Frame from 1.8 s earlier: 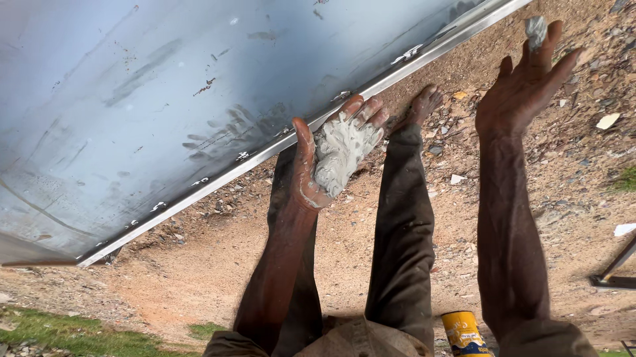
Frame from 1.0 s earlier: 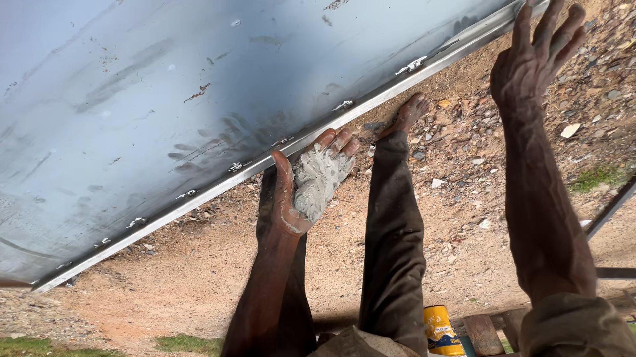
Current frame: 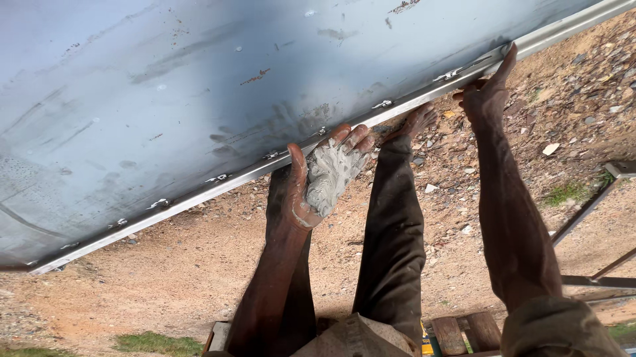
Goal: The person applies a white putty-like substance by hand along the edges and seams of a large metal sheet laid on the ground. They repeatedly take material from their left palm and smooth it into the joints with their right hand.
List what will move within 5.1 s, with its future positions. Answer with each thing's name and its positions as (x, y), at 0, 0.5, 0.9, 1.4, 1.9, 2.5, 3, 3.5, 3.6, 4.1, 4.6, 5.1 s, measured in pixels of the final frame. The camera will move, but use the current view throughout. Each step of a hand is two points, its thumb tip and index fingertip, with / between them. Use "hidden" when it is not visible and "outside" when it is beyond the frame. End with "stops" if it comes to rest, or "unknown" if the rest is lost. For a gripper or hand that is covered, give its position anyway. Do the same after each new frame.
lump of grey-white putty: (331, 176) (305, 176) (318, 178) (363, 183) (361, 201) (320, 196) (277, 209) (280, 215) (280, 215) (280, 215) (270, 215) (254, 213)
left hand: (287, 145)/(350, 128) (258, 146)/(326, 128) (275, 148)/(339, 129) (322, 144)/(394, 126) (349, 172)/(362, 158) (289, 159)/(351, 161) (245, 176)/(304, 172) (247, 183)/(304, 180) (247, 183)/(304, 180) (245, 184)/(305, 180) (233, 186)/(297, 180) (213, 186)/(282, 174)
right hand: (474, 84)/(519, 44) (434, 109)/(454, 77) (394, 125)/(408, 90) (421, 228)/(415, 181) (396, 259)/(380, 199) (486, 191)/(447, 161) (519, 108)/(512, 76) (474, 82)/(489, 54) (480, 90)/(484, 56) (483, 89)/(504, 51) (439, 101)/(471, 69) (406, 118)/(425, 92)

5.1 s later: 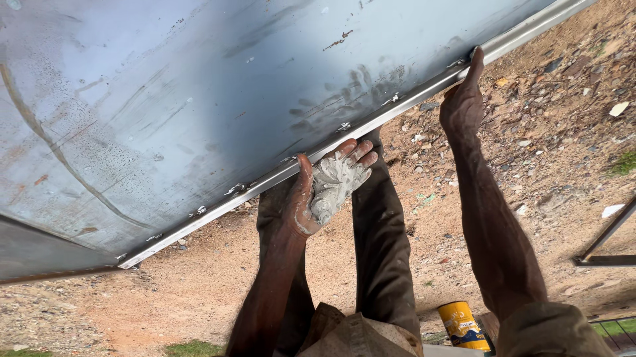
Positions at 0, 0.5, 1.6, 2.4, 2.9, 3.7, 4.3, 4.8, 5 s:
lump of grey-white putty: (335, 183) (336, 159) (383, 151) (322, 199) (334, 195) (334, 196) (319, 197) (302, 199) (298, 199)
left hand: (297, 157)/(357, 144) (293, 129)/(351, 110) (345, 110)/(407, 99) (285, 170)/(337, 161) (298, 167)/(349, 155) (296, 165)/(350, 152) (279, 170)/(339, 153) (262, 171)/(322, 155) (256, 173)/(316, 155)
right hand: (462, 85)/(485, 52) (421, 112)/(435, 72) (519, 184)/(467, 156) (618, 18)/(610, 5) (569, 35)/(571, 15) (527, 45)/(557, 20) (472, 78)/(500, 47) (441, 93)/(459, 71) (425, 105)/(440, 80)

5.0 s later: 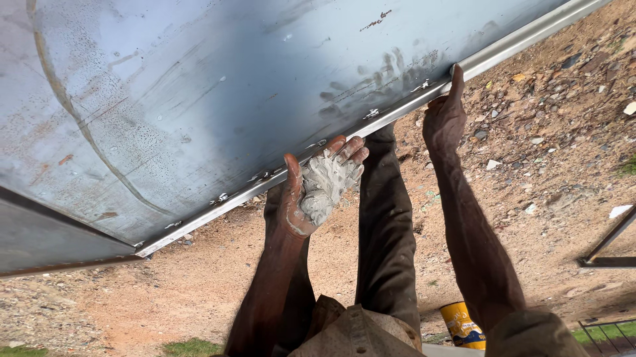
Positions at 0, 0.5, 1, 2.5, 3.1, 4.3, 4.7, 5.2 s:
lump of grey-white putty: (325, 183) (304, 173) (360, 173) (261, 221) (262, 218) (241, 222) (255, 197) (301, 187)
left hand: (283, 155)/(344, 139) (256, 138)/(324, 121) (318, 126)/(384, 125) (220, 193)/(279, 179) (219, 188)/(279, 172) (194, 197)/(258, 175) (206, 173)/(272, 150) (255, 158)/(315, 142)
right hand: (445, 96)/(462, 70) (404, 116)/(414, 88) (381, 238)/(373, 180) (472, 73)/(493, 47) (481, 84)/(507, 39) (389, 133)/(401, 108) (350, 191)/(359, 157) (296, 259)/(296, 207)

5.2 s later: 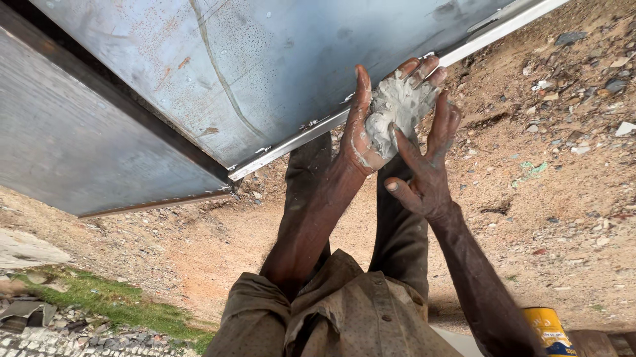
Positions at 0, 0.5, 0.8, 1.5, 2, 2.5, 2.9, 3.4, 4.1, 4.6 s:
lump of grey-white putty: (396, 111) (363, 118) (328, 148) (321, 149) (315, 152) (294, 151) (286, 147) (325, 145) (352, 166) (275, 191)
left hand: (353, 72)/(418, 59) (318, 76)/(382, 64) (289, 112)/(345, 101) (279, 117)/(338, 101) (272, 122)/(331, 106) (250, 122)/(310, 102) (242, 116)/(301, 97) (284, 115)/(351, 102) (307, 127)/(373, 115) (237, 162)/(294, 150)
right hand: (390, 182)/(392, 129) (600, 96)/(575, 45) (611, 42)/(608, 15) (574, 23)/(568, 17) (513, 66)/(567, 10) (458, 89)/(487, 54) (425, 112)/(446, 73) (344, 201)/(340, 150) (522, 175)/(470, 148) (590, 46)/(606, 15)

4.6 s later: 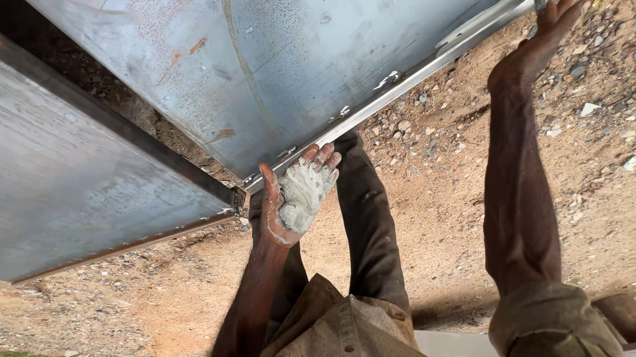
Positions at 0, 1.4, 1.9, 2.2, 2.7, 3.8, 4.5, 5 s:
lump of grey-white putty: (303, 194) (289, 198) (258, 206) (251, 201) (281, 193) (233, 240) (238, 234) (227, 237)
left hand: (257, 164)/(317, 146) (245, 172)/(303, 150) (214, 179)/(274, 155) (201, 175)/(264, 149) (226, 157)/(301, 135) (187, 217)/(244, 193) (192, 210)/(250, 185) (183, 214)/(237, 190)
right hand: (581, 21)/outside (474, 62)/(509, 15) (427, 100)/(445, 62) (406, 113)/(417, 71) (299, 258)/(293, 203) (523, 55)/(522, 31) (481, 64)/(500, 22) (433, 94)/(461, 47)

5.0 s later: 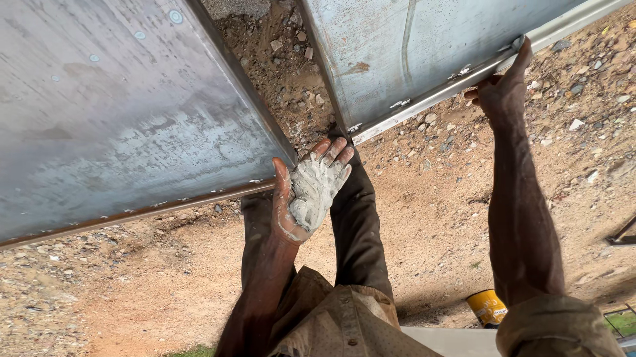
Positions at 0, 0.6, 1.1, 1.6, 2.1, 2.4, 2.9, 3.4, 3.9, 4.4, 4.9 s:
lump of grey-white putty: (315, 190) (296, 194) (310, 167) (362, 158) (343, 158) (310, 175) (298, 184) (293, 186) (287, 187) (277, 190) (267, 184)
left hand: (272, 160)/(327, 142) (252, 165)/(311, 144) (263, 133)/(328, 111) (320, 123)/(385, 110) (292, 117)/(362, 98) (260, 140)/(322, 120) (250, 153)/(309, 131) (244, 155)/(305, 132) (237, 158)/(297, 133) (228, 158)/(287, 137) (214, 153)/(279, 128)
right hand: (487, 83)/(527, 40) (441, 105)/(465, 78) (413, 152)/(425, 116) (373, 220)/(361, 166) (535, 154)/(518, 108) (555, 79)/(549, 57) (515, 70)/(512, 43) (500, 81)/(539, 37) (469, 96)/(508, 56) (432, 115)/(455, 87) (395, 136)/(403, 105)

